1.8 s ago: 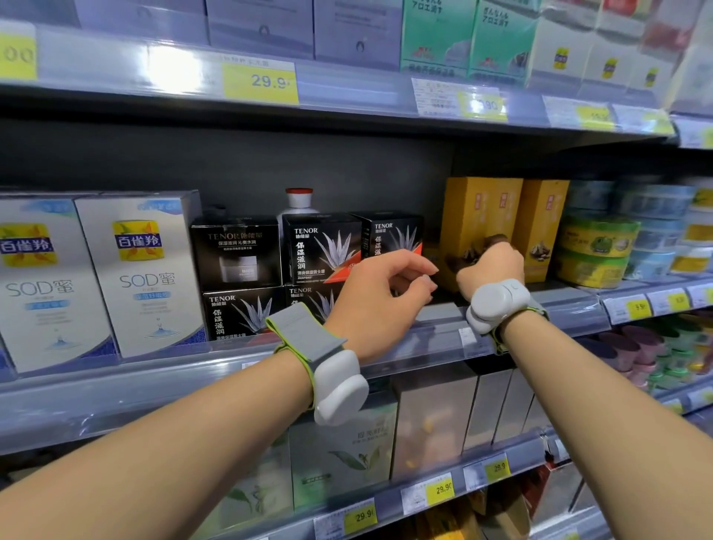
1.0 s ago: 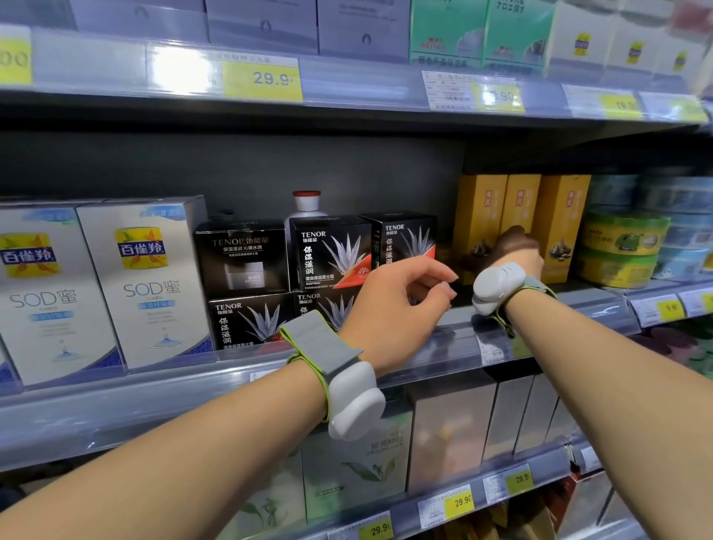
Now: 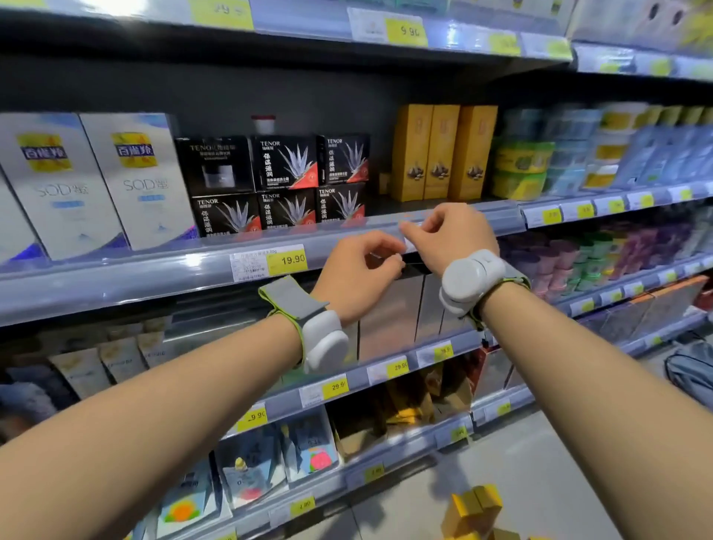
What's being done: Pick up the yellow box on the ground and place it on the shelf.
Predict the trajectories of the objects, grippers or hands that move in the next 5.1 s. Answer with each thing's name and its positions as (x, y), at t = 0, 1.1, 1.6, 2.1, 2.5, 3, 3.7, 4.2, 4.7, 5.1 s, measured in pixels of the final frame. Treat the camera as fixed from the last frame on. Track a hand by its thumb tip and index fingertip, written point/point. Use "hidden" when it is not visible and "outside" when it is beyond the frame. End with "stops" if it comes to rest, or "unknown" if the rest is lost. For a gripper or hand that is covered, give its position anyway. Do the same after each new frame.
yellow hand cream box: hidden outside outside outside outside outside (439, 518) (429, 486) (425, 457) (448, 440)
yellow hand cream box: hidden outside outside outside outside outside outside (484, 521) (477, 479) (491, 446)
left hand: (397, 258)/(408, 253) (426, 477)/(440, 481) (449, 524)/(455, 519) outside/(433, 522) outside outside (442, 523)/(435, 504) (439, 460)/(415, 449) (425, 400)/(430, 407) (457, 388)/(455, 390)
right hand: (401, 221)/(420, 238) (454, 447)/(479, 471) (493, 514)/(511, 527) outside outside outside (506, 534)/outside (487, 498)/(503, 497) (469, 432)/(493, 415) (489, 372)/(472, 397)

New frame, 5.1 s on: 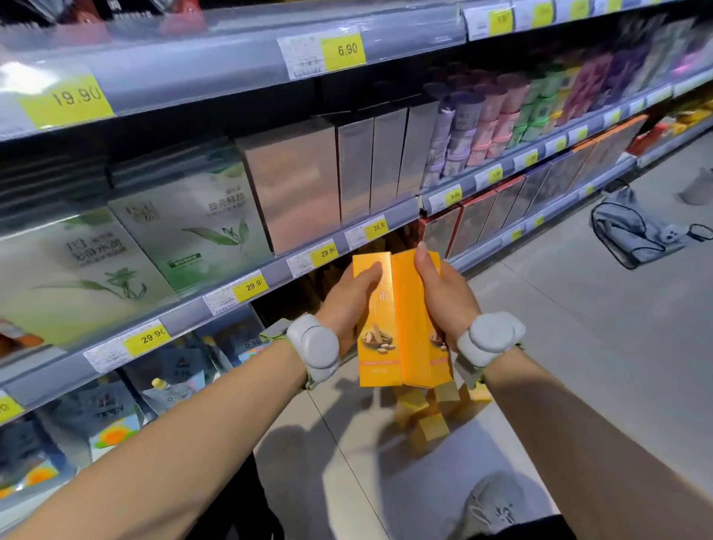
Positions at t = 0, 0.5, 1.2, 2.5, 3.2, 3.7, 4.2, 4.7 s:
yellow hand cream box: (378, 320) (362, 254) (350, 88) outside outside outside outside outside
yellow hand cream box: (421, 318) (411, 251) (415, 94) outside outside outside outside outside
left hand: (383, 263)/(384, 266) (392, 239)/(375, 212) (395, 69)/outside outside outside outside outside outside
right hand: (416, 239)/(401, 271) (400, 208)/(414, 198) (414, 28)/(414, 16) outside outside outside outside outside

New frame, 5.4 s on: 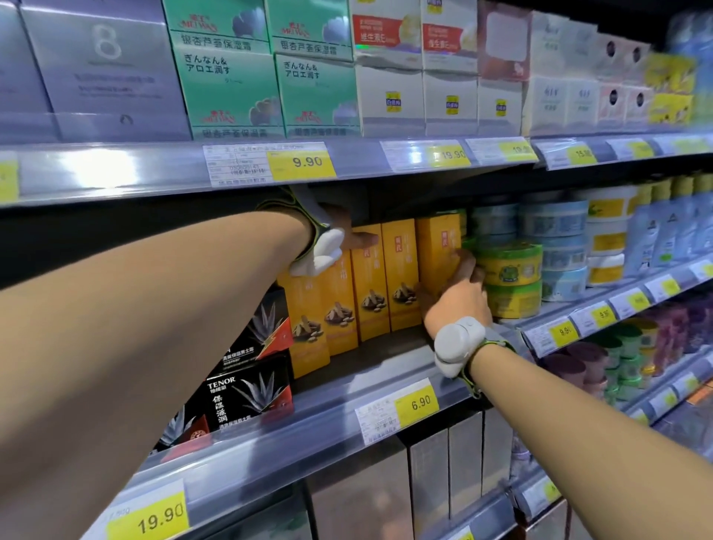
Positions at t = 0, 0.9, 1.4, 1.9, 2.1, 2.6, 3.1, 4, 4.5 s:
yellow hand cream box: (370, 279) (371, 284) (372, 294) stops
yellow hand cream box: (402, 274) (402, 274) (407, 275) (411, 276) (410, 278) (408, 280) (412, 306) stops
right hand: (418, 289)/(467, 254) (436, 295)/(470, 250) (439, 303)/(462, 250) (444, 306)/(460, 269) (444, 305)/(461, 256) (436, 298)/(458, 253) (454, 282)/(485, 249) (514, 507)/(533, 447) outside

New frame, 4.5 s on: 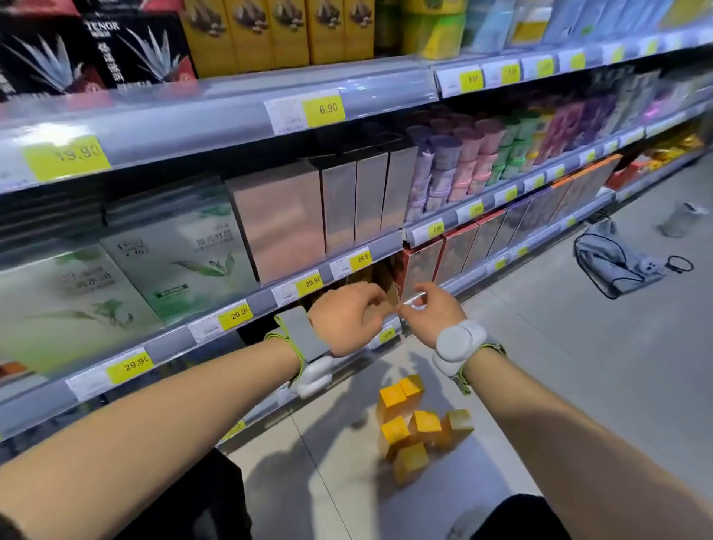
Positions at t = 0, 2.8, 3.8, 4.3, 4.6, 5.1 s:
yellow hand cream box: (393, 438) (374, 435) (335, 330) (350, 291) (342, 260) (344, 161)
yellow hand cream box: (410, 463) (401, 428) (367, 327) (387, 296) (385, 266) (393, 198)
left hand: (383, 311)/(384, 301) (380, 434)/(380, 417) (325, 271)/(346, 290) (369, 269)/(352, 242) (359, 253)/(319, 186) (373, 184)/(359, 95)
right hand: (398, 303)/(410, 286) (412, 436)/(419, 431) (375, 284)/(393, 265) (401, 249)/(386, 251) (372, 263)/(385, 218) (381, 211)/(400, 177)

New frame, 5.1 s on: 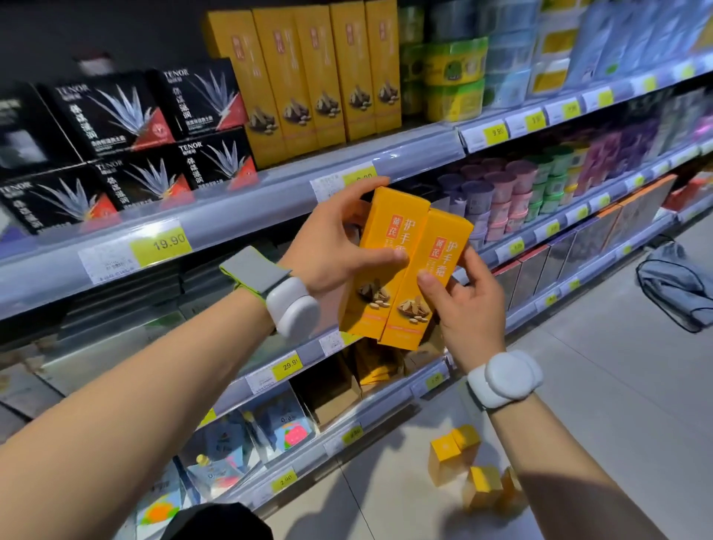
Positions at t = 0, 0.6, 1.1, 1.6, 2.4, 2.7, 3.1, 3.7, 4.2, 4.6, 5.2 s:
yellow hand cream box: (384, 264) (357, 178) (330, 97) (301, 37) (271, 84) (268, 87) (266, 89) (259, 93) (252, 94) stops
yellow hand cream box: (427, 281) (408, 179) (385, 93) (359, 32) (316, 61) (314, 79) (308, 82) (300, 85) stops
left hand: (409, 254)/(392, 179) (383, 155)/(345, 92) (338, 45)/outside (313, 4)/outside (279, 30)/(240, 14) (274, 30)/(236, 23) (261, 44)/(239, 25) (251, 50)/(242, 22) (242, 63)/(241, 18) (243, 81)/(237, 9) (260, 90)/outside
right hand: (418, 274)/(433, 242) (380, 181)/(405, 128) (353, 102)/(401, 17) (330, 50)/outside (289, 74)/(322, 4) (282, 77)/(321, 23) (290, 89)/(324, 31) (281, 105)/(315, 47) (272, 104)/(307, 51) (274, 107)/(315, 45) (296, 100)/(339, 30)

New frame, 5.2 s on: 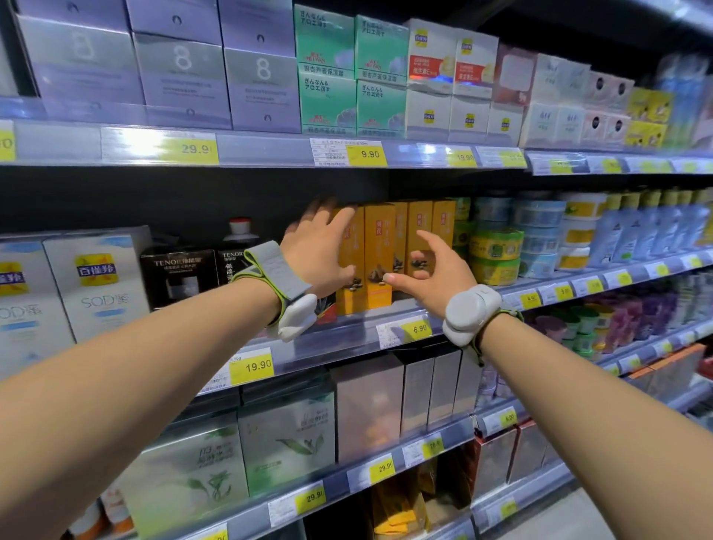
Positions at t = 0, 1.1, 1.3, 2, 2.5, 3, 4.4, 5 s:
left hand: (357, 262)/(353, 201) (432, 418)/(430, 376) (441, 446)/(438, 409) outside/(459, 519) outside outside outside outside/(440, 532)
right hand: (383, 274)/(418, 228) (455, 399)/(475, 354) (462, 429)/(479, 386) (473, 528)/(485, 496) outside outside outside outside

